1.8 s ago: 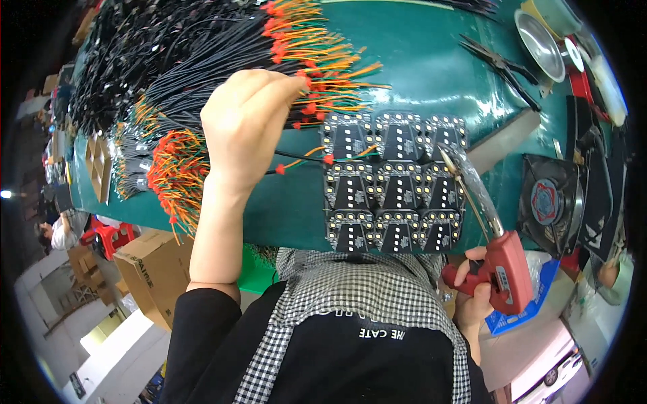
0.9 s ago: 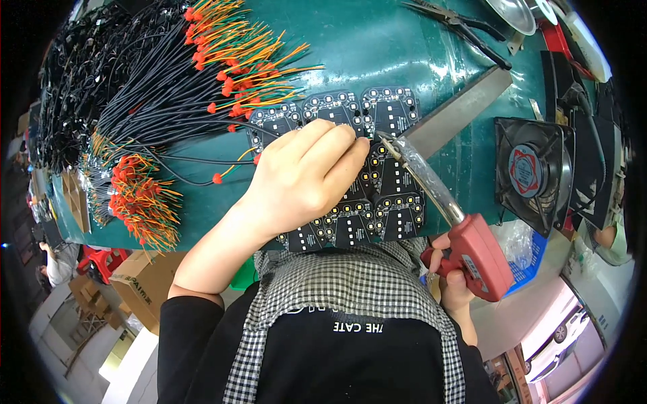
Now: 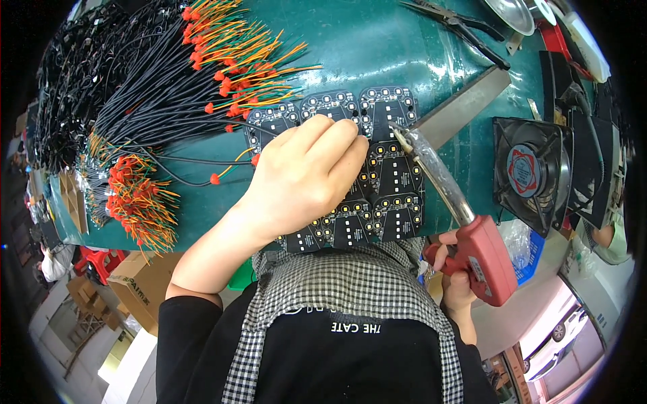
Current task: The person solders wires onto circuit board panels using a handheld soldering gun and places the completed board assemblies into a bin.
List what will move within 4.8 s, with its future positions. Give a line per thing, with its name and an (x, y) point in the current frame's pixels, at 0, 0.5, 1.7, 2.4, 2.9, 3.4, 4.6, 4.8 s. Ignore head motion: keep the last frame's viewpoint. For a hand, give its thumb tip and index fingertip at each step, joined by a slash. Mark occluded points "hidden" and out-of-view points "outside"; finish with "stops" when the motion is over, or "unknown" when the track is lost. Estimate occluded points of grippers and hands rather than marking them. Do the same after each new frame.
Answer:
red soldering gun: (475, 237) (461, 226) (485, 230) (491, 250) (429, 262) (405, 266) stops
black cable with red connector: (253, 127) (250, 125) (227, 127) stops
left hand: (346, 157)/(358, 140) (339, 144)/(354, 129) (243, 90)/(241, 82) (243, 101)/(240, 93) (257, 197)/(252, 192) (272, 206)/(266, 199) (269, 199)/(258, 192) (262, 201)/(255, 196)
right hand: (452, 281)/(456, 221) (436, 271)/(452, 213) (468, 276)/(469, 217) (468, 292)/(477, 227) (411, 314)/(420, 245) (386, 312)/(404, 244) (390, 312)/(400, 248) (389, 314)/(400, 248)

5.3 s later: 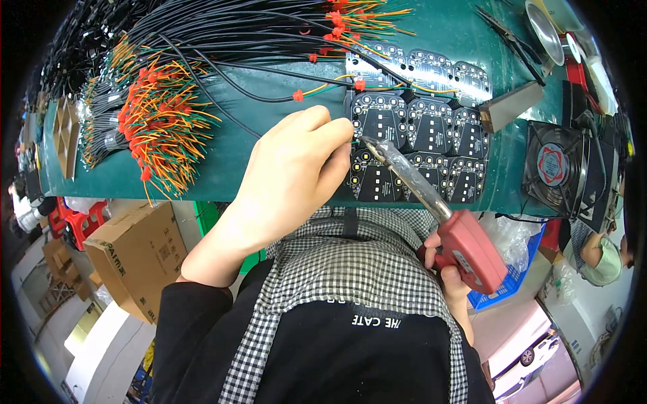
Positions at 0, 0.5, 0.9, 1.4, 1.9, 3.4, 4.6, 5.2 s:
red soldering gun: (458, 228) (450, 232) (483, 232) (511, 237) (509, 238) (475, 231) (483, 236) (479, 236)
black cable with red connector: (233, 118) (232, 119) (226, 109) (254, 122) stops
left hand: (339, 148)/(338, 142) (335, 147)/(336, 141) (334, 145)/(333, 138) (365, 48)/(374, 28) (355, 38)/(356, 26) (391, 137)/(392, 128) (381, 155)/(391, 147) (386, 153)/(395, 143)
right hand: (441, 273)/(450, 208) (417, 267)/(443, 220) (465, 278)/(461, 218) (496, 277)/(488, 224) (495, 275)/(495, 223) (467, 270)/(458, 225) (472, 283)/(469, 230) (467, 279)/(474, 221)

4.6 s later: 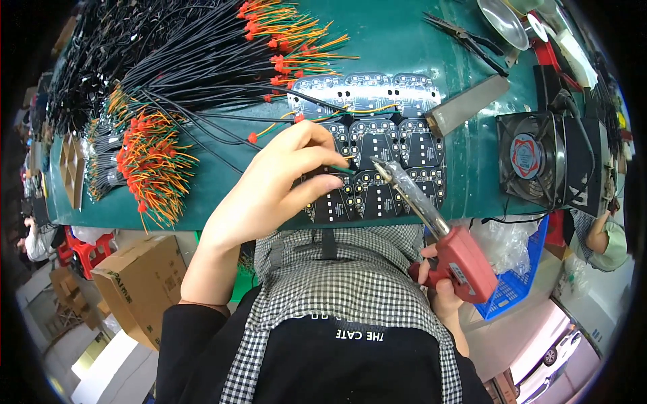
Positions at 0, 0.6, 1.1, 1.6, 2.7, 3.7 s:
red soldering gun: (454, 243) (453, 244) (445, 246) (447, 248) (491, 236) (496, 245)
left hand: (330, 178)/(336, 169) (336, 175)/(341, 165) (341, 172)/(341, 167) (340, 169)/(342, 165) (302, 24)/(299, 20) unknown
right hand: (444, 293)/(440, 239) (440, 289)/(449, 230) (428, 288)/(437, 231) (427, 288)/(438, 240) (482, 272)/(480, 227) (485, 278)/(489, 239)

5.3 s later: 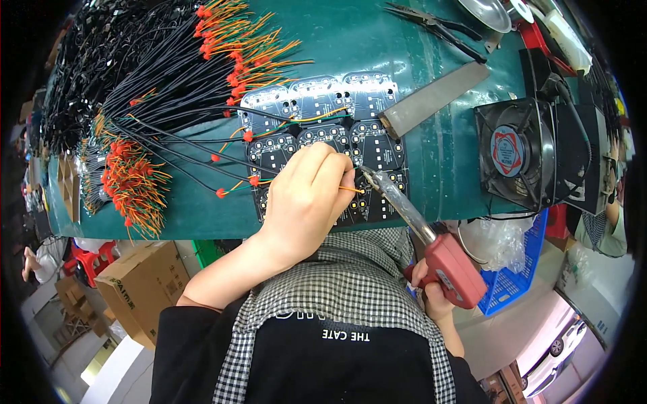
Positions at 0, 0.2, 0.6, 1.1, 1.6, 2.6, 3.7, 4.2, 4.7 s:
red soldering gun: (441, 250) (441, 253) (462, 254) (456, 249) (446, 252) (467, 244) (419, 279) (399, 275) (402, 274)
right hand: (412, 281)/(429, 247) (404, 286)/(425, 249) (445, 298)/(434, 249) (442, 291)/(437, 243) (428, 294)/(434, 241) (453, 290)/(450, 240) (398, 324)/(401, 268) (380, 321)/(395, 262) (377, 314)/(393, 272)

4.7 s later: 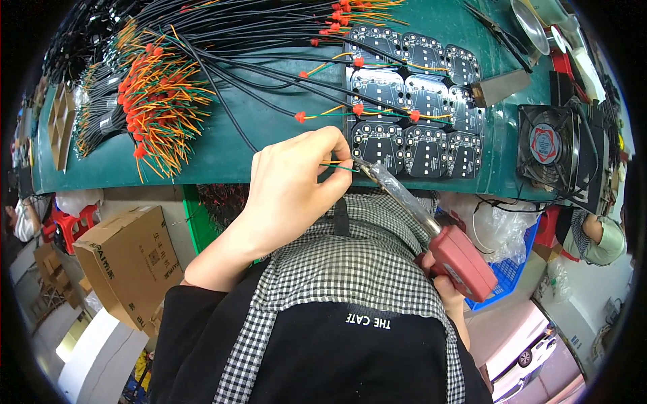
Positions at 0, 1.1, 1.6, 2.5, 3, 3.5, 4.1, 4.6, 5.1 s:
red soldering gun: (448, 242) (463, 246) (456, 247) (447, 246) (469, 243) (492, 231) (487, 243) (464, 245) (460, 247)
black cable with red connector: (238, 125) (235, 120) (237, 123) (237, 127) (233, 123) (244, 139) stops
black cable with red connector: hidden hidden hidden hidden hidden hidden (267, 113) (264, 126) (265, 125)
left hand: (337, 170)/(333, 160) (330, 196)/(332, 185) (341, 178)/(342, 173) (341, 174)/(338, 172) (339, 170)/(340, 164) (354, 21)/(343, 13) (390, 155)/(386, 148) (387, 168)/(382, 162) (384, 166)/(384, 159)
right hand: (426, 283)/(435, 242) (450, 292)/(453, 233) (441, 290)/(447, 230) (423, 287)/(432, 243) (454, 286)/(448, 233) (487, 271)/(473, 225) (480, 280)/(463, 237) (442, 280)/(447, 240) (436, 281)/(448, 243)

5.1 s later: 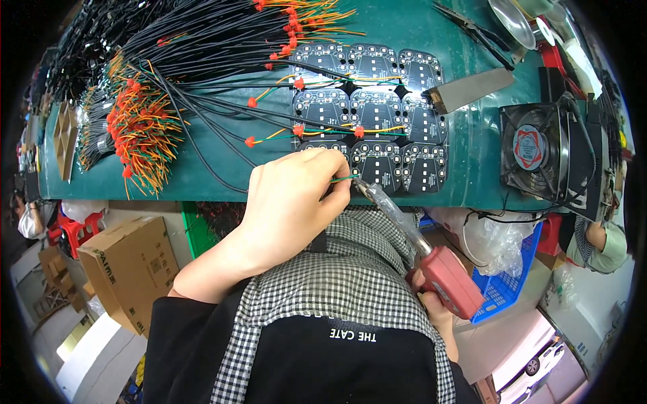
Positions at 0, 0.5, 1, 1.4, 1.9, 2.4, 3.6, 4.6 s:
red soldering gun: (439, 263) (457, 266) (443, 265) (437, 263) (452, 263) (476, 245) (460, 263) (473, 269)
black cable with red connector: (231, 147) (233, 147) (232, 147) (233, 150) (234, 153) (244, 165) stops
left hand: (338, 184)/(336, 176) (337, 189)/(337, 180) (336, 194)/(343, 189) (338, 190)/(341, 189) (338, 191)/(339, 189) (303, 25)/(300, 9) (379, 183)/(384, 176) (382, 192)/(384, 185)
right hand: (411, 298)/(427, 258) (436, 306)/(448, 250) (424, 303)/(431, 251) (416, 299)/(424, 259) (435, 303)/(432, 258) (468, 283)/(463, 235) (443, 300)/(448, 248) (460, 304)/(456, 258)

